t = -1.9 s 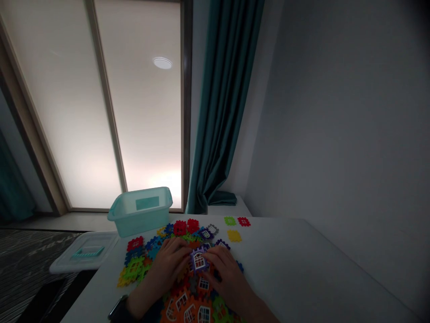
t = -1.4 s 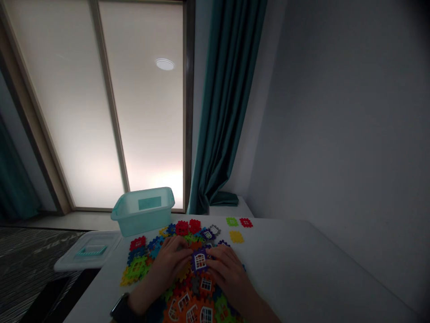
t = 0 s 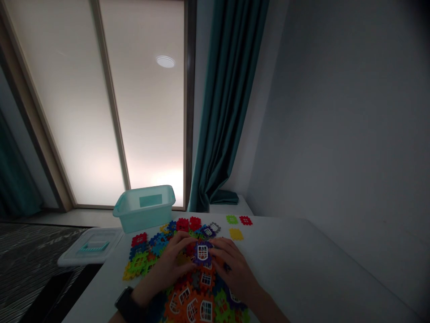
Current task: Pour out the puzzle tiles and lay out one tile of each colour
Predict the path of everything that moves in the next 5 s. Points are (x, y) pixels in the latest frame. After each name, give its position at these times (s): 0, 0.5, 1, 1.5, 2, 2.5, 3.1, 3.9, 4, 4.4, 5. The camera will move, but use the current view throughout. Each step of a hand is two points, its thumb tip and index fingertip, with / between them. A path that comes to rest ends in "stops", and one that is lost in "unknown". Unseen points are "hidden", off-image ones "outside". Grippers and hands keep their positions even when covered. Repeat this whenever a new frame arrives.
purple tile with white window: (202, 252) (206, 252) (203, 254) (203, 255) (196, 244) (191, 241) (202, 253) (207, 251) (207, 252) (204, 256) (211, 256)
blue puzzle tile: hidden hidden (235, 264) (236, 264) (232, 256) (200, 252) hidden hidden hidden hidden hidden
left hand: (194, 264)/(198, 244) (199, 268)/(200, 241) (198, 264)/(198, 245) (197, 265)/(198, 245) (190, 254)/(191, 237) (185, 250)/(186, 235) (195, 263)/(197, 244) (198, 252)/(196, 267) (199, 252)/(196, 268) (201, 260)/(197, 259) (207, 269)/(205, 249)
right hand: (215, 260)/(207, 253) (215, 248)/(213, 252) (230, 244)/(228, 248) (240, 273)/(239, 262) (237, 268)/(231, 254) (205, 261)/(201, 244) (213, 262)/(206, 254) (213, 243)/(211, 251) (214, 243)/(211, 251) (213, 262)/(205, 262) (219, 268)/(210, 252)

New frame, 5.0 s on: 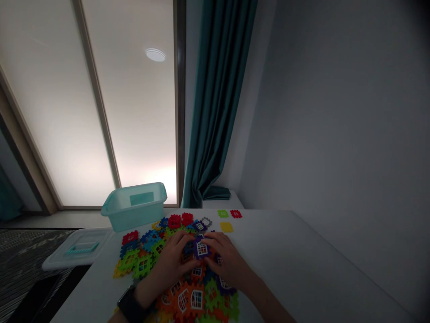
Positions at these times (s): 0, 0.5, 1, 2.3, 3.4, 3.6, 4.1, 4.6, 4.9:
purple tile with white window: (202, 249) (243, 242) (244, 240) (243, 240) (220, 240) stops
purple tile with white window: (215, 236) (215, 236) hidden hidden (211, 233) (210, 227) (185, 228) (182, 232) (182, 232)
left hand: (198, 261)/(196, 242) (211, 256)/(217, 247) (227, 262)/(230, 249) (218, 256)/(223, 242) (185, 241)/(192, 236) (181, 239)/(188, 234) (180, 243)/(180, 221) (178, 239)/(178, 224) (178, 239)/(178, 224)
right hand: (209, 259)/(200, 244) (236, 252)/(231, 241) (237, 252)/(231, 245) (237, 248)/(232, 240) (218, 241)/(215, 240) (215, 234)/(212, 233) (188, 222)/(190, 227) (184, 230)/(187, 232) (184, 230)/(186, 231)

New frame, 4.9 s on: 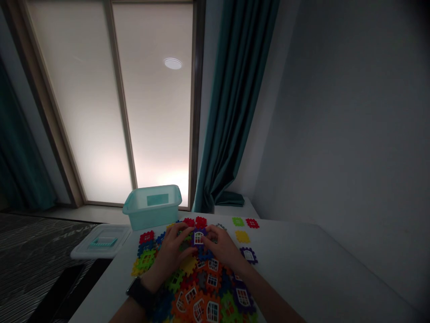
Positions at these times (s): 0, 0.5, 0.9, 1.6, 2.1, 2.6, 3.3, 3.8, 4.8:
purple tile with white window: (198, 238) (197, 236) (198, 235) (198, 241) (198, 243) (197, 234) (205, 240) (250, 251) (249, 254)
left hand: (194, 245)/(194, 229) (193, 243)/(193, 227) (192, 244)/(192, 227) (189, 234)/(189, 245) (192, 234)/(191, 247) (192, 241)/(194, 234) (196, 251)/(197, 232) (198, 253)/(204, 245) (198, 255)/(205, 246)
right hand: (200, 236)/(202, 237) (205, 247)/(198, 229) (206, 245)/(200, 228) (202, 235)/(198, 237) (200, 234)/(199, 239) (204, 239)/(200, 240) (207, 252)/(201, 237) (252, 261)/(248, 249) (250, 263)/(244, 253)

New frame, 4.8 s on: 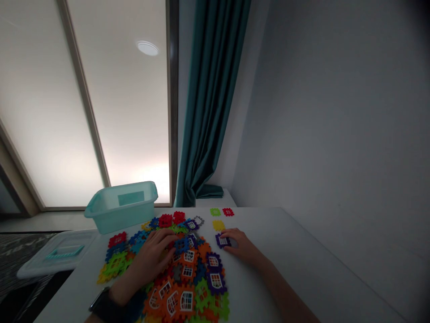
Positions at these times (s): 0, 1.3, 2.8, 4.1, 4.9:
lime green window tile: hidden hidden (156, 242) (188, 234) (192, 239)
left hand: (173, 249)/(180, 240) (173, 250)/(179, 243) (146, 255)/(154, 242) (184, 245)/(188, 227) (182, 247)/(184, 243)
right hand: (224, 249)/(220, 240) (225, 250)/(220, 241) (166, 246)/(160, 246) (195, 244)/(190, 242) (200, 245)/(199, 246)

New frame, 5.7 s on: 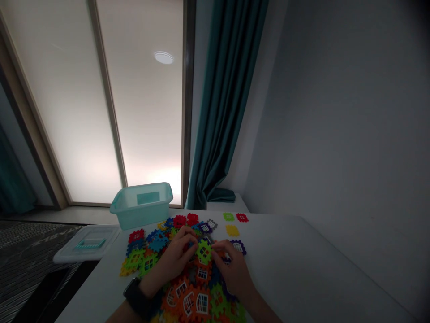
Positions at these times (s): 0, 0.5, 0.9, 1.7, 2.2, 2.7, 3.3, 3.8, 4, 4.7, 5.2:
lime green window tile: (204, 251) (205, 244) (203, 245) (201, 238) (198, 212) (203, 212) (208, 218) stops
left hand: (197, 246)/(197, 249) (198, 255)/(198, 239) (195, 255)/(199, 238) (196, 249)/(197, 233) (195, 220)/(195, 209) (200, 218)/(200, 211) (202, 231)/(205, 209) (201, 227)/(204, 213) stops
right hand: (214, 252)/(211, 251) (213, 249)/(212, 254) (213, 256)/(209, 250) (212, 248)/(208, 243) (207, 219)/(203, 215) (211, 217)/(206, 213) (213, 214)/(212, 219) (212, 215)/(211, 220) (214, 214)/(213, 218) (213, 225)/(211, 219) (216, 226)/(211, 215)

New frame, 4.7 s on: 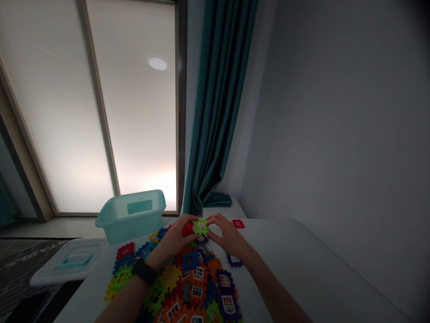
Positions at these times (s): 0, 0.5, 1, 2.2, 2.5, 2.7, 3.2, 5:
lime green window tile: (201, 227) (203, 227) (205, 231) (225, 222) stops
left hand: (197, 236)/(198, 222) (195, 235)/(198, 220) (196, 236)/(199, 226) (220, 225)/(218, 221) (220, 226)/(219, 221) (220, 226)/(219, 222) (219, 228)/(219, 223) (180, 233)/(183, 232)
right hand: (208, 235)/(205, 228) (211, 235)/(205, 224) (213, 237)/(207, 224) (241, 228)/(235, 223) (235, 228)/(229, 225) (233, 228)/(229, 226) (232, 229)/(228, 228) (199, 233)/(195, 233)

